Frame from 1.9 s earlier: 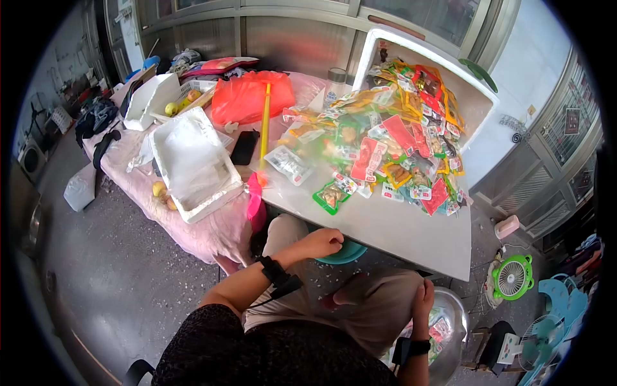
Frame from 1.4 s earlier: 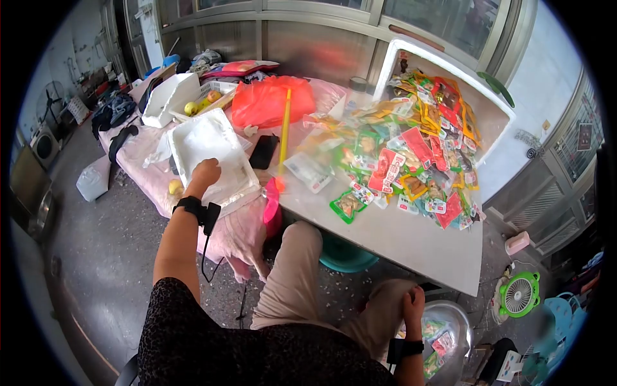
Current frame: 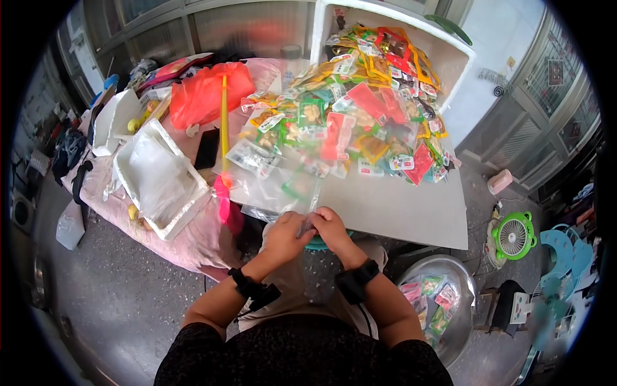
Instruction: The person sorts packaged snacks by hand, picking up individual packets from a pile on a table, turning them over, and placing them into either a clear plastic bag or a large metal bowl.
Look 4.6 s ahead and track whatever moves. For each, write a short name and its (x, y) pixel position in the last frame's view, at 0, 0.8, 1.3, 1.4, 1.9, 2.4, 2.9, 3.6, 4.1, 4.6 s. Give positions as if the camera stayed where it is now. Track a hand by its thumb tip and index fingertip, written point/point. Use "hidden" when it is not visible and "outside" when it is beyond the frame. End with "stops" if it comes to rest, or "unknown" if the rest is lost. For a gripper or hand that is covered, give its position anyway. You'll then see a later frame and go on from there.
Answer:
clear plastic bag: (281, 196) (271, 198) (248, 171) (256, 165) (308, 184) (317, 186) (317, 186) (327, 192) (338, 199) (337, 201)
green snack packet: (305, 184) (305, 184) (305, 177) (310, 177) (383, 198) (372, 208) (366, 216) (370, 217) (363, 210) (331, 207)
left hand: (308, 229)/(305, 219) (275, 219)/(274, 220) (254, 199)/(248, 184) (261, 190)/(257, 177) (334, 202)/(332, 199) (341, 203)/(338, 202) (342, 204)/(337, 202) (348, 210)/(345, 207) (350, 212)/(351, 208) (351, 220)/(354, 209)
right hand: (311, 214)/(309, 217) (300, 220)/(301, 217) (297, 197)/(301, 179) (306, 196)/(307, 181) (399, 207)/(395, 203) (369, 232)/(374, 216) (379, 208)/(381, 202) (388, 215)/(386, 210) (376, 215)/(372, 207) (357, 218)/(355, 221)

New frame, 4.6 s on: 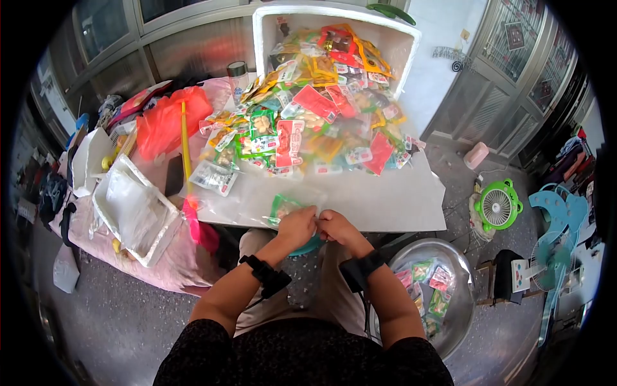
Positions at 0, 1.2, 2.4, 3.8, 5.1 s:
clear plastic bag: (294, 205) (294, 190) (294, 202) (311, 206) (437, 306)
green snack packet: (290, 211) (296, 188) (291, 195) (302, 208) hidden
red snack packet: (378, 153) (378, 151) (319, 225) hidden hidden
left hand: (311, 221)/(312, 210) (309, 219)/(312, 210) (313, 225)/(311, 224) (290, 198)/(296, 190) (266, 246)/(269, 244)
right hand: (317, 218)/(316, 221) (362, 160)/(364, 157) (325, 218)/(323, 213) (342, 200)/(342, 194) (447, 310)/(447, 310)

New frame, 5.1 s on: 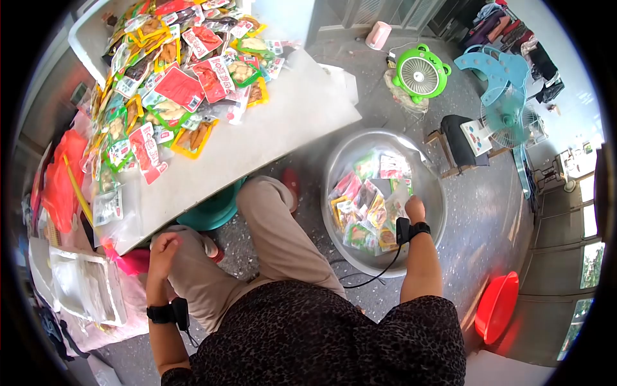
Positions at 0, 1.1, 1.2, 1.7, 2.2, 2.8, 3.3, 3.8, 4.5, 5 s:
clear plastic bag: hidden (77, 294) (77, 294) (80, 290) (103, 230) (167, 187) (162, 182) (164, 181) (178, 181) (171, 183)
red snack packet: (212, 79) (212, 79) (212, 79) (212, 79) (212, 79) (212, 79) (211, 78) (226, 129) (200, 176) (179, 179)
left hand: (175, 242)/(178, 238) (84, 291)/(74, 290) (78, 292)/(69, 290) (78, 292)/(79, 296) (122, 232)/(123, 230) (172, 201)/(167, 190) (192, 194)/(186, 186) (192, 191)/(190, 190) (203, 193)/(201, 187) (199, 197)/(196, 189)
right hand: (410, 200)/(410, 200) (249, 209)/(244, 204) (248, 211)/(243, 205) (250, 212)/(243, 208) (207, 204)/(204, 195) (195, 179)/(194, 173) (218, 102)/(213, 84) (248, 126)/(240, 124) (216, 171)/(211, 174) (201, 179)/(200, 181)

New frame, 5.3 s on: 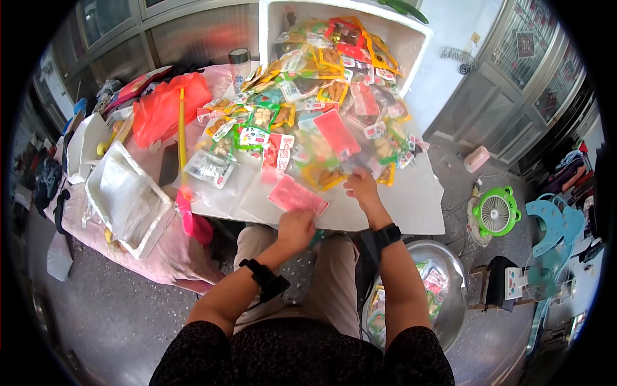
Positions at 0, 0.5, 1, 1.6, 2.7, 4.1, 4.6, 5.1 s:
clear plastic bag: (292, 195) (287, 190) (288, 194) (289, 198) (280, 196) (274, 207) stops
red snack packet: (297, 197) (292, 191) (290, 194) (290, 197) (278, 193) (278, 206) stops
red snack packet: (336, 133) (338, 131) (349, 218) (320, 222) (303, 205) (339, 191) (339, 212) (344, 227)
left hand: (312, 225)/(311, 217) (311, 220)/(311, 213) (307, 218)/(306, 216) (315, 224)/(314, 221) (305, 194)/(302, 190) (322, 206)/(324, 196) (329, 220)/(333, 213) (337, 241)/(346, 232)
right hand: (349, 175)/(350, 174) (346, 148)/(354, 144) (373, 218)/(372, 220) (334, 214)/(330, 213) (314, 204)/(308, 204) (353, 217)/(351, 212) (360, 231)/(357, 225) (365, 237)/(355, 224)

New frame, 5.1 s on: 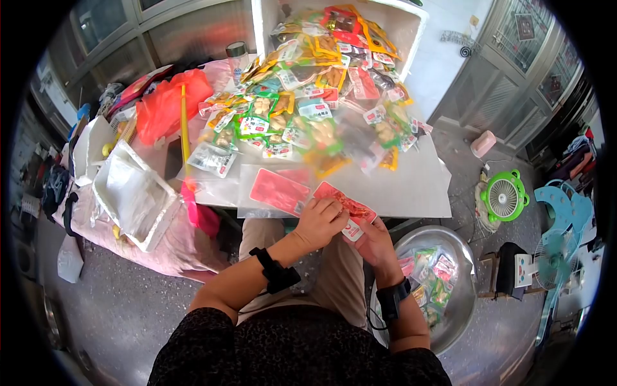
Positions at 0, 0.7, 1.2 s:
red snack packet: (344, 208) (356, 221) (347, 204)
left hand: (337, 223)/(346, 214) (322, 197)/(320, 174) (304, 213)/(295, 199)
right hand: (366, 219)/(356, 206) (372, 224)/(367, 219) (365, 208)/(361, 199)

